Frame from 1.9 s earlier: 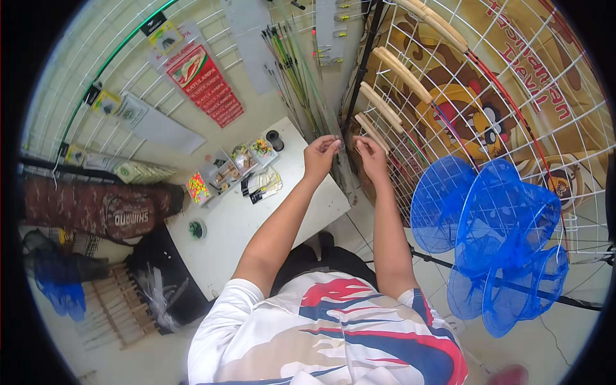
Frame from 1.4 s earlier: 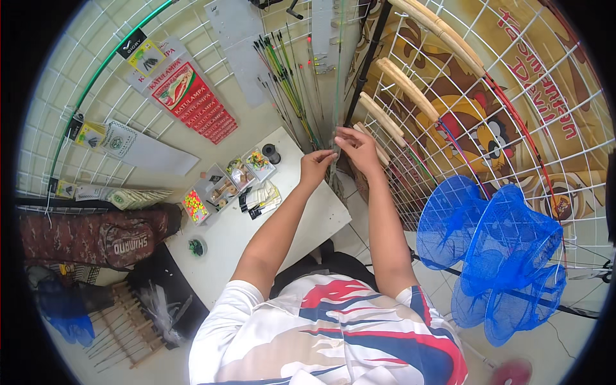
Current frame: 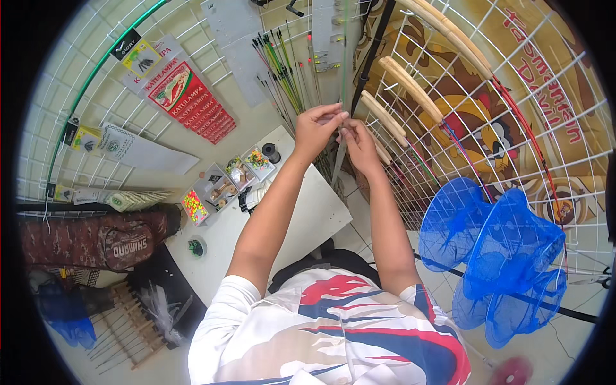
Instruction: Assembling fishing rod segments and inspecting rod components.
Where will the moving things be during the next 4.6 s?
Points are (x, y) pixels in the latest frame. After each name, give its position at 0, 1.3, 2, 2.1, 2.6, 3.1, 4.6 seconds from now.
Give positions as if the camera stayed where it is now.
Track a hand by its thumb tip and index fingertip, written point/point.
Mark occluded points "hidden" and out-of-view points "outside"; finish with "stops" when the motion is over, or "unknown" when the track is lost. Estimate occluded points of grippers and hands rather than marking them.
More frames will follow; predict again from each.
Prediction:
green fishing rod in clear sleeve: (344, 114) (337, 141) (333, 132) (330, 130) (327, 121) hidden hidden
left hand: (345, 116)/(340, 107) (338, 147)/(336, 145) (333, 147)/(329, 130) (331, 152)/(327, 136) (316, 148)/(313, 139) (298, 118)/(289, 110) (309, 124)/(309, 121)
right hand: (342, 131)/(341, 127) (344, 156)/(343, 152) (331, 143)/(334, 140) (330, 141)/(332, 139) (327, 133)/(330, 127) (321, 130)/(321, 127) (316, 156)/(316, 148)

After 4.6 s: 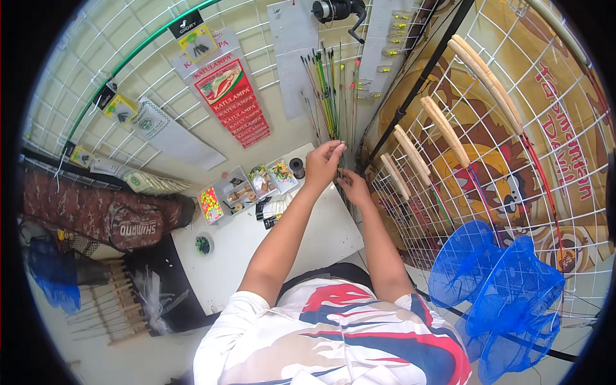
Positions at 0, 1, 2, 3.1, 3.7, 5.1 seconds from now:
blue fishing rod with wooden handle: (343, 149) (345, 164) (262, 213) (269, 247) (274, 265) (240, 276)
left hand: (341, 148)/(341, 145) (350, 167)/(348, 158) (247, 209)/(216, 224) (285, 244)/(285, 244) (308, 252)/(305, 248) (258, 268)/(258, 267)
right hand: (339, 179)/(341, 171) (346, 197)/(349, 186) (339, 213)/(339, 220) (338, 230)/(340, 230) (329, 235)/(330, 234) (290, 253)/(287, 251)

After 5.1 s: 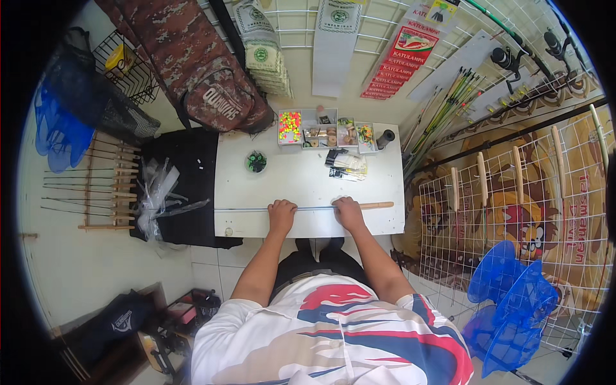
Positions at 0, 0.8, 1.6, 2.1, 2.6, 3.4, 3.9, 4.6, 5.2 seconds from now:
small wooden line spool: hidden hidden (333, 141) (328, 165) (315, 189) (321, 197) (306, 191) stops
left hand: (296, 210)/(296, 209) (310, 187)/(310, 183) (315, 175)/(314, 172) (313, 181)/(310, 170) (315, 196)/(312, 185) (318, 201)/(316, 192) (302, 192)/(305, 182) (299, 194)/(307, 190) (300, 192)/(303, 189)
right hand: (336, 210)/(333, 207) (340, 171)/(340, 165) (332, 149)/(335, 141) (327, 168)/(331, 164) (320, 192)/(318, 187) (327, 198)/(331, 194) (336, 189)/(333, 192) (333, 193)/(332, 194) (330, 191)/(328, 194)

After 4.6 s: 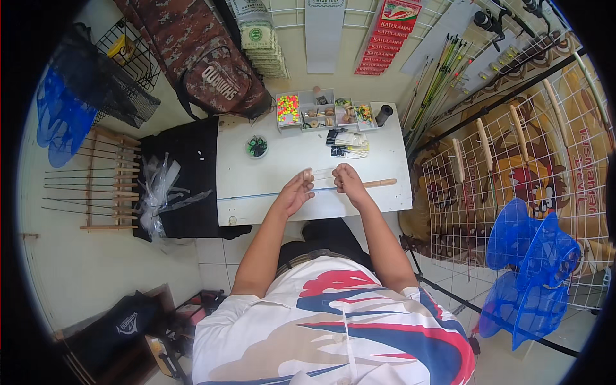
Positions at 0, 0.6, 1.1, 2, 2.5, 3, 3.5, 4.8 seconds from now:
small wooden line spool: (308, 176) (307, 173) (305, 163) (315, 168) (322, 174) (325, 176) (316, 170) (296, 176)
left hand: (302, 174)/(310, 171) (303, 174)/(306, 172) (303, 171)/(302, 168) (315, 176)/(312, 165) (322, 183)/(318, 172) (321, 185)/(317, 176) (315, 175)/(312, 168) (293, 174)/(286, 166)
right hand: (336, 171)/(335, 172) (333, 171)/(332, 174) (331, 167)/(332, 162) (321, 169)/(321, 172) (324, 175)/(321, 179) (329, 176)/(327, 176) (333, 175)/(332, 176) (350, 176)/(348, 178)

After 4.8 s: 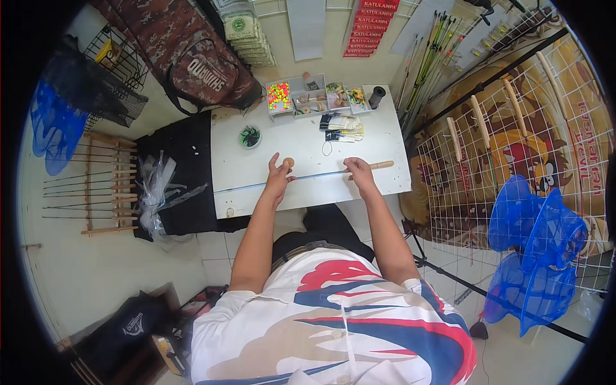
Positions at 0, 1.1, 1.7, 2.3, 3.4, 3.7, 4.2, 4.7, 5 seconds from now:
small wooden line spool: (289, 163) (246, 162) (302, 164) (312, 159) stops
left hand: (287, 161)/(280, 155) (246, 159)/(237, 161) (302, 165)/(298, 162) (305, 155)/(299, 149) (307, 166)/(307, 167) (305, 179)/(301, 178) (301, 193)/(298, 192) (299, 196)/(297, 196) (292, 192)/(290, 192)
right hand: (345, 160)/(343, 162) (394, 162)/(393, 161) (391, 127)/(386, 129) (363, 135)/(367, 126) (322, 166)/(323, 165) (317, 182)/(316, 178) (306, 196)/(303, 194) (305, 197)/(305, 194) (300, 191)/(301, 190)

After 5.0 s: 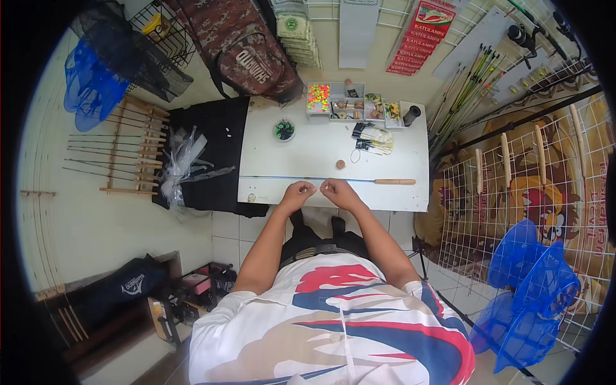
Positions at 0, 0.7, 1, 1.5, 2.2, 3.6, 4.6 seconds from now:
blue fishing rod with wooden handle: (303, 178) (300, 180) (297, 174) (288, 166) (291, 169) stops
left hand: (315, 190)/(313, 190) (300, 184)/(300, 181) (301, 178)/(302, 178) (300, 170)/(299, 169) (303, 172)/(302, 171) (300, 175)/(299, 173) (309, 178)/(307, 173)
right hand: (322, 192)/(323, 191) (325, 169)/(325, 172) (328, 168)/(328, 170) (322, 168)/(323, 167) (320, 171)/(321, 170) (322, 172)/(325, 171) (318, 177)/(319, 175)

